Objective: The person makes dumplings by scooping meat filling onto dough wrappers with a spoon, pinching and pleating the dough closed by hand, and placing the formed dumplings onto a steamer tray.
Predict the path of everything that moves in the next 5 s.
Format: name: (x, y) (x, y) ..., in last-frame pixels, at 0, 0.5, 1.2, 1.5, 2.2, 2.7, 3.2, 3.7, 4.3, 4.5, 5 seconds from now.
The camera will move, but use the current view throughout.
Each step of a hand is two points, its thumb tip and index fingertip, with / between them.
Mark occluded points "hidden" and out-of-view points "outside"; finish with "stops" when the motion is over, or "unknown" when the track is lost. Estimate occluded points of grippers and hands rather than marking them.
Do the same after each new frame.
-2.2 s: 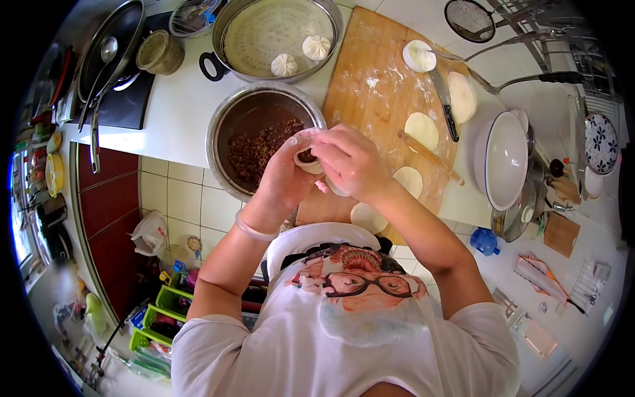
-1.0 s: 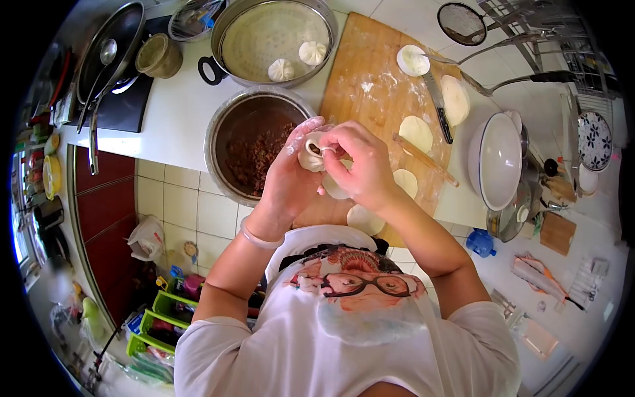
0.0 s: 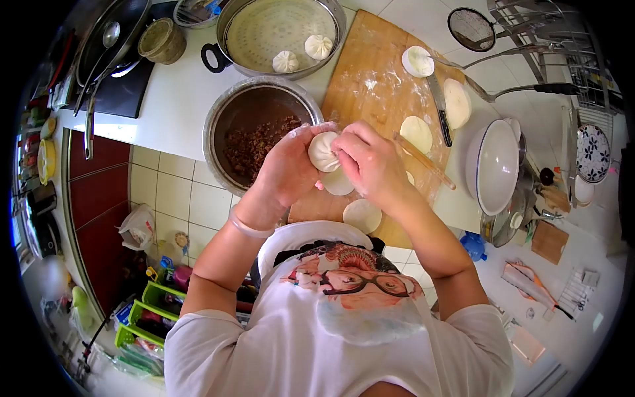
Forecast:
pleated white dumpling: (324, 151) (326, 146) (324, 142) (325, 143) (327, 144) (328, 142) (326, 144) (320, 128) (314, 56) (314, 18) (320, 24)
left hand: (302, 125)/(335, 127) (314, 130)/(336, 123) (299, 125)/(326, 115) (297, 119)/(329, 114) (306, 114)/(338, 116) (310, 121)/(336, 117) (309, 119)/(338, 118) (305, 108)/(329, 103) (286, 39)/(313, 41) (262, 38)/(281, 36) (203, 105)/(220, 93)
right hand: (342, 152)/(339, 147) (340, 144)/(339, 133) (330, 144)/(334, 133) (338, 155)/(335, 135) (340, 155)/(339, 146) (337, 142)/(344, 135) (344, 154)/(338, 144) (329, 132)/(335, 123) (311, 70)/(300, 43) (312, 26)/(304, 14) (322, 23)/(313, 17)

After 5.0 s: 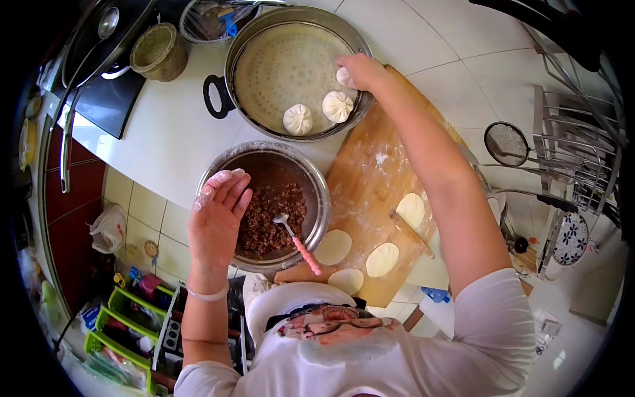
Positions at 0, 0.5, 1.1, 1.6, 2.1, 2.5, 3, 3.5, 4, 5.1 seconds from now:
round dough wrapper / dumpling: (410, 211) (410, 211) (435, 205) (307, 197) (197, 205) (193, 224) stops
metal spoon with pink handle: (296, 239) (296, 239) (296, 239) (296, 239) (302, 230) (286, 254) (286, 254) (266, 258) (280, 262) (276, 259)
left hand: (206, 190)/(227, 175) (267, 215)/(290, 205) (342, 255)/(355, 243) (297, 169)/(336, 175) (174, 201)/(192, 182) (169, 220)/(186, 200) (171, 222)/(188, 204) (169, 218)/(181, 203) stops
right hand: (348, 78)/(340, 68) (410, 200)/(416, 188) (435, 202)/(437, 194) (345, 228)/(356, 219) (307, 224)/(310, 224) (292, 252)/(295, 250) (297, 249)/(299, 247) (277, 254)/(275, 248) (286, 256)/(293, 253) (285, 252)/(290, 252)

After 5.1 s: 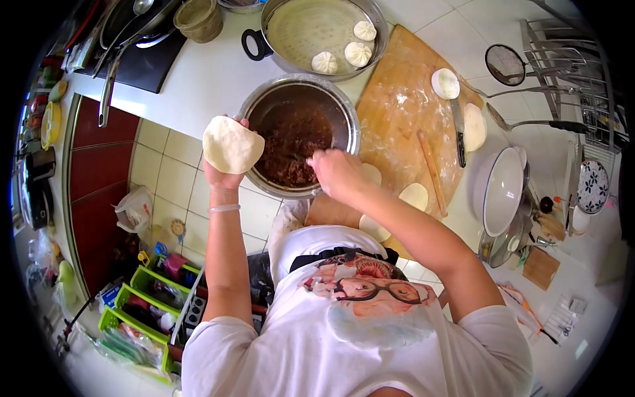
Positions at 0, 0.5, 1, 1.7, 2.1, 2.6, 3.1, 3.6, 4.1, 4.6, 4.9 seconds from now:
round dough wrapper / dumpling: (232, 145) (231, 144) (233, 145) (232, 135) (298, 140) (277, 131) (261, 134) (246, 136) (256, 158) (310, 145) (294, 142)
metal spoon with pink handle: (311, 161) (323, 153) (318, 171) (322, 170) (332, 159) (334, 162) (332, 180) (329, 181) (366, 165) (376, 157) (336, 179)
left hand: (208, 135)/(223, 117) (208, 133)/(223, 116) (209, 134)/(225, 116) (209, 126)/(228, 106) (279, 120)/(303, 111) (254, 116)/(277, 101) unknown
right hand: (319, 162)/(323, 166) (330, 156)/(331, 156) (325, 169)/(327, 174) (332, 171)/(326, 175) (339, 166)/(334, 155) (345, 165)/(337, 155) (339, 178)/(338, 179) (334, 179)/(335, 187) (357, 163)/(351, 168) (362, 157)/(354, 150) (338, 181)/(332, 167)

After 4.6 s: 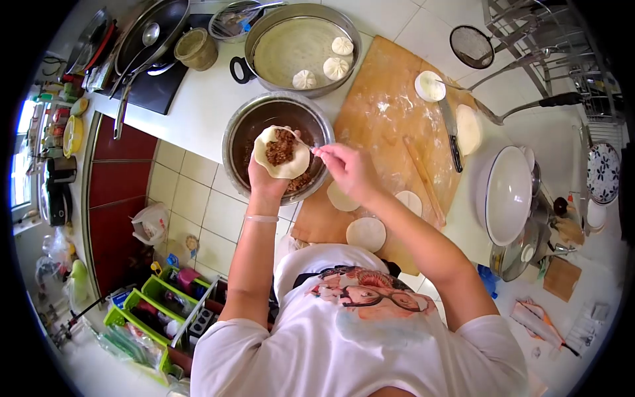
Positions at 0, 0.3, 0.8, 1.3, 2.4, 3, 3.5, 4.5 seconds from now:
round dough wrapper / dumpling: (281, 152) (265, 150) (249, 146) (246, 163) (329, 187) (332, 184) (335, 191) (331, 176)
metal spoon with pink handle: (314, 150) (274, 172) (254, 171) (285, 179) (314, 167) (314, 167) (314, 167) hidden
left hand: (263, 139)/(278, 127) (248, 136)/(259, 125) (229, 138)/(238, 123) (229, 148)/(241, 136) (317, 160)/(345, 160) (317, 154)/(349, 157) (329, 163)/(352, 164) (318, 149)/(346, 150)
right hand: (323, 159)/(317, 153) (303, 182)/(294, 169) (293, 182)/(285, 172) (307, 183)/(312, 182) (346, 164)/(343, 158) (348, 165)/(346, 159) (343, 173)/(340, 166) (345, 163)/(343, 158)

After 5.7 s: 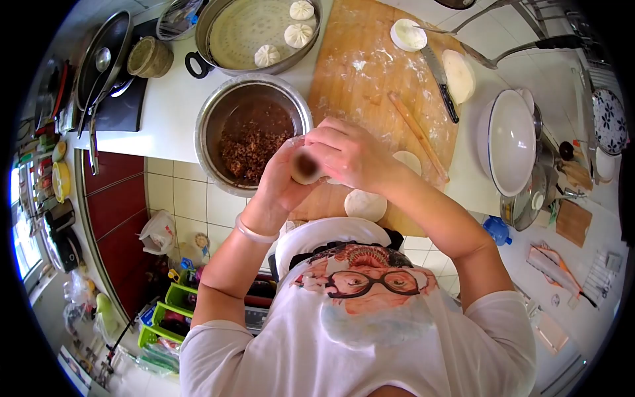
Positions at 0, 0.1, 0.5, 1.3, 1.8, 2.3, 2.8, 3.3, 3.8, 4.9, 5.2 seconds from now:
round dough wrapper / dumpling: (307, 165) (306, 163) (300, 154) (307, 154) (314, 148) (321, 157) (322, 161) (325, 155) (325, 160) (328, 135) (328, 136)
left hand: (293, 137)/(313, 133) (289, 133)/(317, 129) (278, 130)/(303, 122) (287, 134)/(305, 122) (294, 130)/(317, 117) (309, 130)/(334, 128) (313, 133)/(330, 127) (301, 122)/(333, 127) (317, 121)/(341, 133) (296, 120)/(331, 108) (297, 122)/(330, 110)
right hand: (318, 159)/(316, 153) (320, 153)/(318, 146) (317, 150)/(315, 143) (322, 152)/(318, 147) (328, 147)/(325, 136) (336, 157)/(332, 151) (338, 155)/(334, 148) (342, 160)/(338, 151) (343, 166)/(335, 162) (332, 149)/(339, 122) (332, 147)/(336, 125)

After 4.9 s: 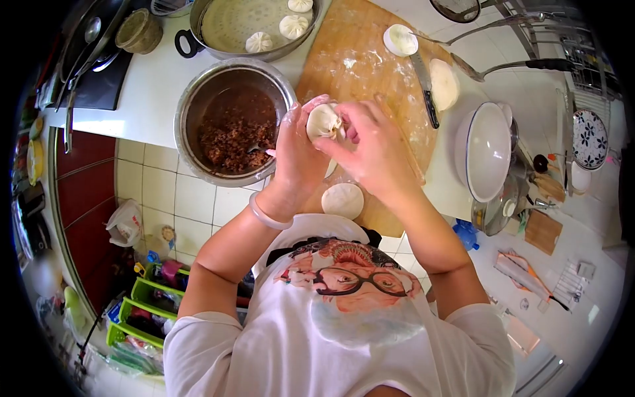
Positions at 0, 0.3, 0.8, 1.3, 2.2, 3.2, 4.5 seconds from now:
round dough wrapper / dumpling: (323, 124) (323, 126) (326, 131) (328, 139) (327, 137) (325, 134) (227, 30)
left hand: (292, 106)/(327, 99) (292, 109)/(326, 100) (295, 105)/(331, 100) (300, 104)/(340, 108) (301, 103)/(338, 105) (301, 99)/(337, 102) (229, 39)/(230, 23)
right hand: (327, 138)/(338, 112) (326, 137)/(333, 115) (335, 133)/(336, 126) (343, 151)/(338, 135) (344, 142)/(345, 127) (339, 139)/(338, 129) (333, 109)/(334, 86)

